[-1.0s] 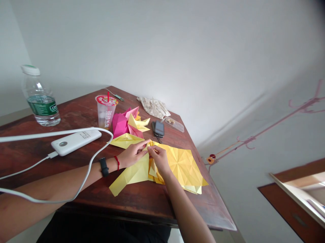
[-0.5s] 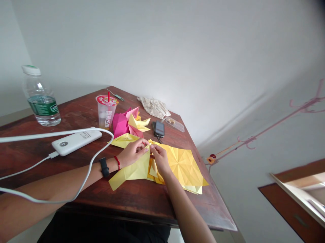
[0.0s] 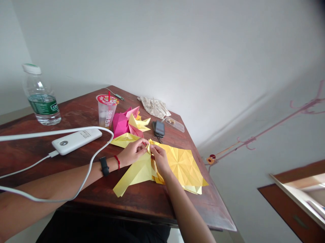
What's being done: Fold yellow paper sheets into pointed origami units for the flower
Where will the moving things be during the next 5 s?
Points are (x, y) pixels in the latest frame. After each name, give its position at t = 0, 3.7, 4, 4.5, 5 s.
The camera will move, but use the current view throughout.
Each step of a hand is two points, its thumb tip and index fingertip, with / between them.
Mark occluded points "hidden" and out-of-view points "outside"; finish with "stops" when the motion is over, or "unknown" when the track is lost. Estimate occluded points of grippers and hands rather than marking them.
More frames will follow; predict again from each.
pale yellow folded origami paper: (138, 171) (134, 170) (133, 168) stops
right hand: (150, 146)/(148, 150) (144, 152)/(143, 148) stops

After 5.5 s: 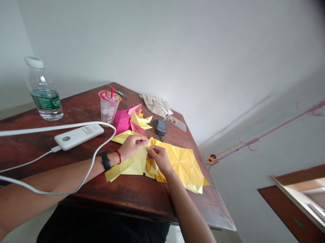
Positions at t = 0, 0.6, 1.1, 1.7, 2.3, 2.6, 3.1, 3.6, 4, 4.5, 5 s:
pale yellow folded origami paper: (133, 164) (132, 166) (132, 166) (135, 162) (135, 162) (136, 162) (136, 162) (142, 159) (157, 149) (166, 146) (165, 145)
left hand: (149, 142)/(150, 142) (151, 145)/(149, 145) (151, 145)/(149, 141) (149, 146)/(149, 138) (150, 145)/(148, 145) (151, 145)/(149, 146) (151, 145)/(148, 146) (150, 144)/(149, 141) (151, 149)/(152, 140) (147, 154)/(156, 148) (151, 149)/(151, 150)
right hand: (147, 148)/(146, 152) (146, 149)/(145, 154) (146, 149)/(146, 153) (149, 146)/(149, 150) (149, 146)/(149, 150) (150, 147)/(150, 151) (150, 146)/(150, 152) (155, 143)/(154, 149) (170, 139)/(168, 145) (179, 139)/(178, 146) (178, 139)/(175, 143)

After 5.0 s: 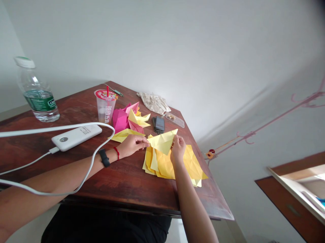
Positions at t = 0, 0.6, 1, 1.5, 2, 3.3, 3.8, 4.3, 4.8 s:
pale yellow folded origami paper: (164, 142) (162, 141) (159, 140) (146, 137) (152, 137) (163, 145) (163, 143) (159, 140) (156, 150)
left hand: (150, 146)/(150, 147) (148, 142)/(148, 138) (146, 136)/(145, 135) (139, 125)/(135, 120) (145, 130)/(138, 137) (152, 150)/(147, 156) (150, 144)/(144, 155) (148, 140)/(151, 146) (152, 148)/(152, 150)
right hand: (176, 135)/(174, 140) (175, 135)/(173, 139) (174, 135)/(171, 139) (161, 140)/(161, 141) (167, 137)/(165, 139) (177, 133)/(172, 141) (176, 133)/(171, 137) (165, 136)/(163, 133) (159, 141)/(158, 141)

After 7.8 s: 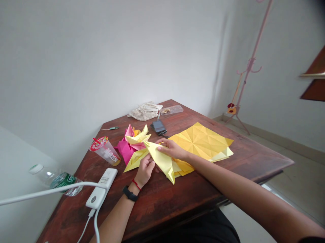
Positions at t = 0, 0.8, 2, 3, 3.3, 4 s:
pale yellow folded origami paper: (161, 159) (162, 159) (162, 159) (161, 161) (158, 159) (149, 149)
left hand: (158, 161)/(160, 154) (158, 161)/(160, 155) (158, 161)/(160, 166) (160, 162)/(160, 161) (160, 159)/(160, 161) (146, 157)/(144, 143)

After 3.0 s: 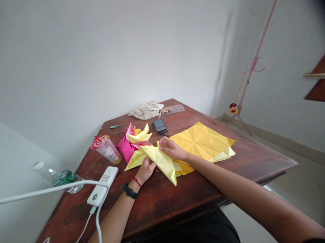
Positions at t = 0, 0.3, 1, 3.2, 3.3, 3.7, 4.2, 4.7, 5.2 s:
pale yellow folded origami paper: (161, 160) (159, 158) (150, 148) (158, 162) (157, 161) (152, 154) (150, 154) (156, 150) (156, 149)
left hand: (161, 161)/(161, 160) (160, 158)/(161, 161) (147, 156)/(145, 142) (150, 151)/(154, 153) (149, 150)/(154, 153) (142, 148)/(146, 147) (142, 148)/(144, 147) (172, 173)/(182, 176) (183, 197)/(181, 199)
right hand: (158, 148)/(161, 145) (159, 144)/(161, 142) (157, 153)/(154, 142) (156, 158)/(151, 152) (157, 156)/(153, 148) (163, 142)/(163, 146) (158, 149)/(157, 152) (160, 144)/(162, 147) (161, 143)/(164, 147)

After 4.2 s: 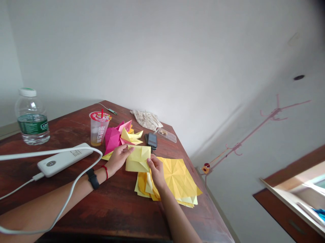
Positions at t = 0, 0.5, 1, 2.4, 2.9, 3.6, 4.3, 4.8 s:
pale yellow folded origami paper: (138, 159) (144, 158) (144, 158) (142, 161) (139, 155) (138, 156) (145, 161) (140, 160)
left hand: (137, 148)/(136, 149) (150, 189)/(156, 197) (142, 218)/(138, 219) (141, 164)/(140, 156) (138, 158)/(137, 150) (137, 151)/(138, 148) (140, 169)/(138, 170) (139, 159)/(139, 158)
right hand: (149, 159)/(144, 161) (152, 156)/(149, 160) (152, 155)/(151, 160) (149, 157)/(148, 158) (145, 159)/(145, 156) (146, 159)/(146, 159) (155, 153)/(154, 151) (150, 156)/(148, 155)

